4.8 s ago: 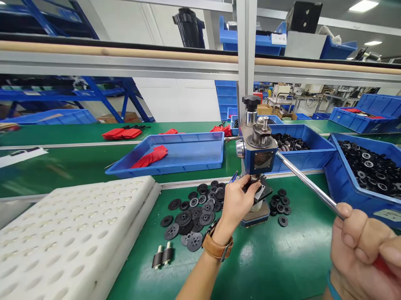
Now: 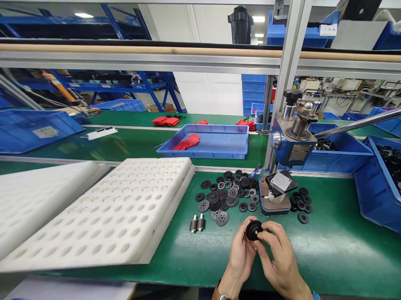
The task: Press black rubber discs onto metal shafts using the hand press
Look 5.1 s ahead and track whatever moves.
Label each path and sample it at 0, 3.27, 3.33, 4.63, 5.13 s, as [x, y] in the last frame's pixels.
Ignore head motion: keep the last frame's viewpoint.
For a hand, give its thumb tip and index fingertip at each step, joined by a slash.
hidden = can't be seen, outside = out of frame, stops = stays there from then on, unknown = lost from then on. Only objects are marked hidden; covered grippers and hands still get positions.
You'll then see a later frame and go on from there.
metal shaft with dark sleeve: [200, 223] [200, 223] [200, 223] [204, 224] [218, 224]
right hand: [263, 241]/[256, 239] [328, 193]/[321, 186] [327, 201]/[317, 193] [241, 204]/[238, 199] [243, 203]/[238, 199]

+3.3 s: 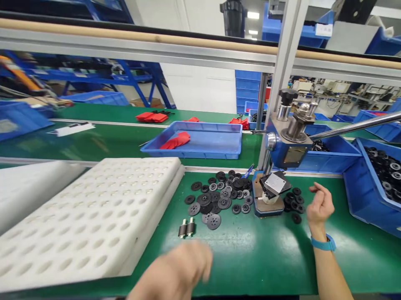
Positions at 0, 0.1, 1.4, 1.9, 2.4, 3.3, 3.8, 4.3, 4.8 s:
metal shaft with dark sleeve: [190, 227] [190, 227] [195, 228] [210, 228] [226, 227] [232, 238] [251, 243] [253, 249] [252, 249]
large flat black perforated disc: hidden hidden [233, 212] [232, 214] [230, 209] [236, 229] [257, 237] [258, 242] [257, 245]
small thick black disc: [296, 218] [296, 218] [296, 218] [296, 218] [296, 218] [296, 218] [293, 224] [271, 238] [262, 243]
right hand: [320, 194]/[313, 186] [319, 202]/[310, 194] [234, 206]/[230, 201] [236, 205]/[231, 201] [236, 206]/[231, 206] [252, 236]/[245, 232] [291, 222]/[290, 219] [276, 231]/[265, 233] [267, 236]/[260, 233]

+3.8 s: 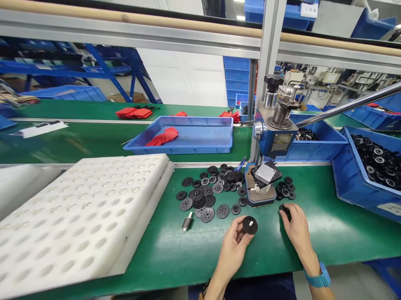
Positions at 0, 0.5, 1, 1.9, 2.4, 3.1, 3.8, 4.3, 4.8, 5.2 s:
metal shaft with dark sleeve: [244, 232] [246, 236] [246, 236] [242, 239] [233, 232] [228, 238] [240, 249] [241, 249] stops
large flat black perforated disc: [249, 225] [251, 230] [250, 232] [250, 230] [239, 224] [233, 230] [246, 242] stops
small thick black disc: [285, 211] [263, 225] [254, 231] [248, 246] [243, 258] [251, 244] [250, 241] [255, 238] [260, 235] [251, 245]
left hand: [254, 230]/[250, 222] [256, 234]/[254, 228] [256, 236]/[255, 230] [254, 236]/[252, 231] [244, 227]/[240, 224] [238, 233]/[235, 228] [245, 246]/[251, 238] unknown
right hand: [282, 210]/[282, 207] [267, 218]/[258, 221] [259, 223]/[253, 222] [254, 236]/[247, 226] [257, 241]/[254, 225] [249, 253]/[248, 238] [248, 251]/[245, 237] unknown

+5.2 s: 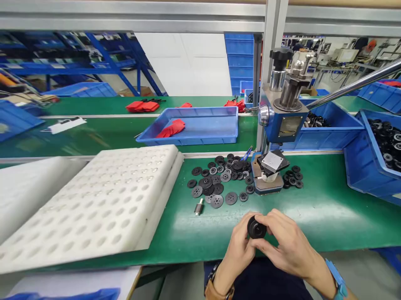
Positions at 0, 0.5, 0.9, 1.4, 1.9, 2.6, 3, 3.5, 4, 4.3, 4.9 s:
metal press lever with red knob: [356, 84] [356, 84] [356, 84] [356, 84] [356, 84] [356, 84] [356, 84] [356, 84] [356, 84] [364, 89] [337, 157]
metal shaft with dark sleeve: [251, 231] [251, 233] [251, 231] [255, 231] [260, 238] [254, 233] [250, 238] [255, 224] [265, 156] [271, 155] [271, 155]
large flat black perforated disc: [254, 227] [255, 228] [254, 228] [260, 229] [264, 237] [259, 232] [253, 234] [261, 223] [270, 162] [274, 160] [274, 161]
small thick black disc: [258, 229] [258, 230] [257, 229] [265, 228] [269, 235] [263, 231] [256, 235] [266, 222] hidden hidden hidden
left hand: [261, 232]/[266, 228] [261, 234]/[263, 226] [258, 232]/[261, 223] [257, 234]/[259, 228] [253, 241]/[260, 244] [253, 237]/[260, 236] [262, 240]/[262, 227] [259, 226]/[256, 217] [272, 155]/[270, 155] [278, 156]/[278, 152] [279, 156]/[279, 156]
right hand: [254, 241]/[252, 226] [254, 239]/[255, 226] [255, 237]/[253, 224] [266, 236]/[262, 223] [266, 246]/[267, 236] [263, 242]/[260, 232] [253, 246]/[249, 230] [267, 230]/[263, 212] [319, 176]/[321, 158] unknown

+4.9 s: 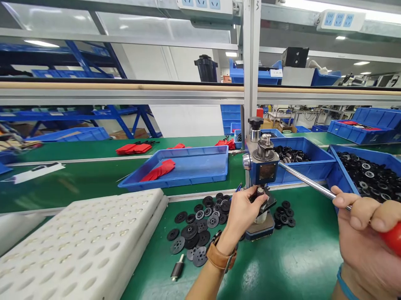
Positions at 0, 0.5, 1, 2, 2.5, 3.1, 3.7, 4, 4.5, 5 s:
metal press lever with red knob: [320, 188] [319, 196] [310, 197] [303, 194] [296, 195] [298, 197] [300, 198] [337, 178] [293, 148] [293, 148]
metal shaft with dark sleeve: [259, 194] [259, 194] [258, 193] [258, 194] [255, 193] [258, 194] [258, 194] [236, 214] [237, 276] [246, 281]
large flat black perforated disc: [262, 199] [263, 199] [262, 198] [261, 199] [257, 197] [261, 199] [260, 199] [240, 215] [238, 266] [246, 273]
small thick black disc: hidden hidden hidden hidden hidden hidden hidden [243, 217] [240, 268] [248, 273]
left hand: [265, 195]/[266, 194] [265, 194]/[266, 194] [265, 194]/[266, 195] [265, 193]/[265, 191] [263, 193]/[261, 190] [264, 194]/[264, 190] [265, 194]/[264, 190] [246, 212]/[246, 208] [237, 258]/[237, 270] [247, 265]/[247, 277]
right hand: outside/[381, 233] outside/[378, 252] [377, 256]/[358, 257] [327, 221]/[322, 230] [321, 218]/[321, 235] [320, 226]/[311, 217] [322, 225]/[312, 218] [393, 216]/[394, 188] [253, 278]/[244, 247] [258, 283]/[245, 275]

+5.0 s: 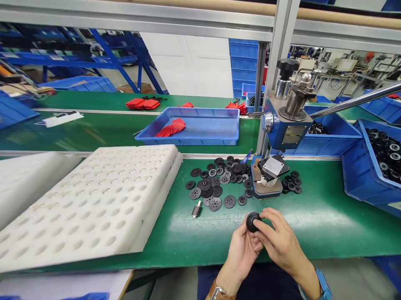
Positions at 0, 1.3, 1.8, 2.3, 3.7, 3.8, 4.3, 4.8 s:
metal shaft with dark sleeve: [197, 210] [197, 210] [197, 210] [197, 210] [221, 225] [221, 224] [229, 226] [240, 228]
large flat black perforated disc: [215, 203] [215, 203] [215, 203] [209, 203] [226, 217] [226, 216] [234, 221] [245, 223]
small thick black disc: [242, 200] [242, 200] [242, 200] hidden [239, 201] [240, 200] [248, 216] [254, 216]
left hand: [253, 217]/[253, 225] [253, 251]/[253, 254] unknown

